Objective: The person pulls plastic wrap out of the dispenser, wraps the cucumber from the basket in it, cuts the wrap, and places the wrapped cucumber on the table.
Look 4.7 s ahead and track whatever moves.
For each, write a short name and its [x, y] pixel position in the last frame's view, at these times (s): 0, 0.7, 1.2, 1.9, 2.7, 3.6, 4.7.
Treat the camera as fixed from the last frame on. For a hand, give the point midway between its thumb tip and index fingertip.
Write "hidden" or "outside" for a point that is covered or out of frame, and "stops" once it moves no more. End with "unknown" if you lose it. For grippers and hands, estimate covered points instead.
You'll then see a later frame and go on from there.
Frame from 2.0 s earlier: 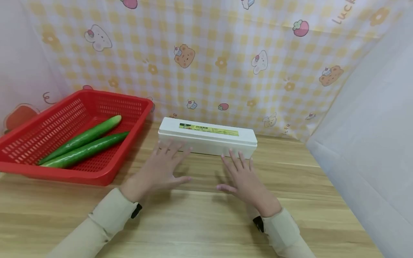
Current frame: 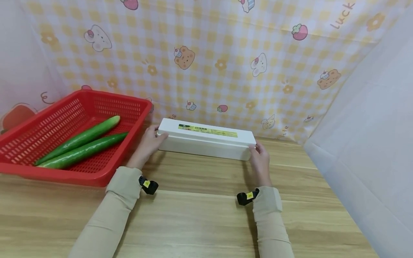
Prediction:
left hand: [159, 128] [160, 122] [162, 120] [165, 113] [166, 118] [178, 119] [173, 134]
right hand: [252, 143] [253, 139] [253, 134] [252, 129] [248, 130] [246, 131] [234, 144]

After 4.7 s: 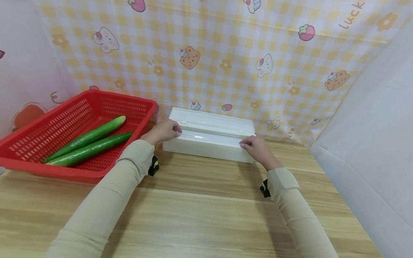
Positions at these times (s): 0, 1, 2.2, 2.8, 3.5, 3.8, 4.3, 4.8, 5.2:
clear plastic wrap sheet: [210, 139] [210, 138] [211, 134] [211, 133] [211, 133] [212, 132] [214, 126] [214, 119] [216, 114]
left hand: [177, 134] [177, 132] [178, 124] [179, 122] [178, 127] [177, 122] [178, 110] [179, 96] [181, 86]
right hand: [238, 145] [238, 143] [241, 133] [240, 135] [241, 134] [243, 130] [249, 121] [255, 111] [259, 102]

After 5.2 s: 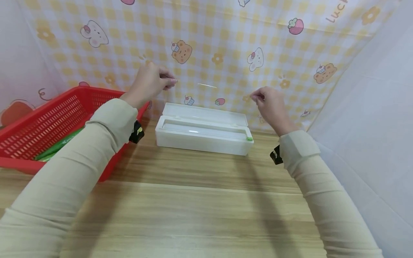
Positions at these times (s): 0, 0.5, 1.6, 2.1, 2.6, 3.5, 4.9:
clear plastic wrap sheet: [208, 108] [209, 101] [209, 134] [204, 163] [201, 170] [200, 173] [196, 174]
left hand: [173, 80] [174, 64] [158, 128] [155, 188] [157, 204] [159, 199] [153, 185]
right hand: [251, 96] [257, 83] [264, 143] [251, 194] [240, 210] [234, 210] [206, 192]

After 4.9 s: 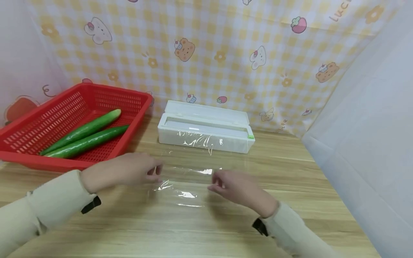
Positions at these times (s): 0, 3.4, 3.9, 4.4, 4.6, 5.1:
green cucumber: [87, 143] hidden [92, 118] [125, 110] [147, 114] [195, 151]
right hand: [209, 189] [105, 175] [106, 175] [160, 164] [200, 159] [247, 156]

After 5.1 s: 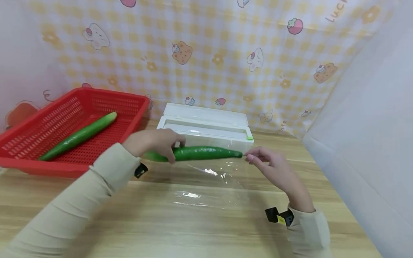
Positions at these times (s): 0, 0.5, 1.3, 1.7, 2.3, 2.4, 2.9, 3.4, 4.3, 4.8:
clear plastic wrap sheet: [203, 175] [203, 175] [202, 172] [202, 171] [204, 165] [204, 164] [204, 161] stops
green cucumber: [192, 153] [200, 174] stops
left hand: [175, 157] [183, 177] [182, 181] [182, 180] [194, 178] [197, 181] [195, 179] [194, 175] [164, 174] [167, 165]
right hand: [245, 158] [229, 173] [212, 204] [211, 206] [214, 193] [214, 190] [216, 181] [225, 180] [230, 178] [231, 179]

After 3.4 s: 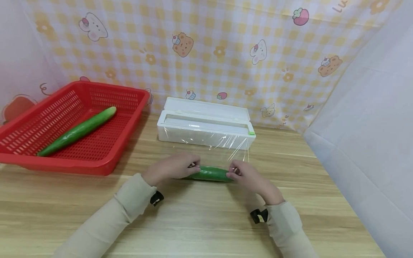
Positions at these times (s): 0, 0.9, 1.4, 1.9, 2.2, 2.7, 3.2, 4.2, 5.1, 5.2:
left hand: [195, 171] [165, 171] [168, 161] [172, 157] [169, 164] [165, 160] [164, 162] [165, 163] [168, 165] [170, 167]
right hand: [226, 176] [232, 174] [232, 175] [233, 175] [233, 174] [235, 171] [238, 172] [235, 173] stops

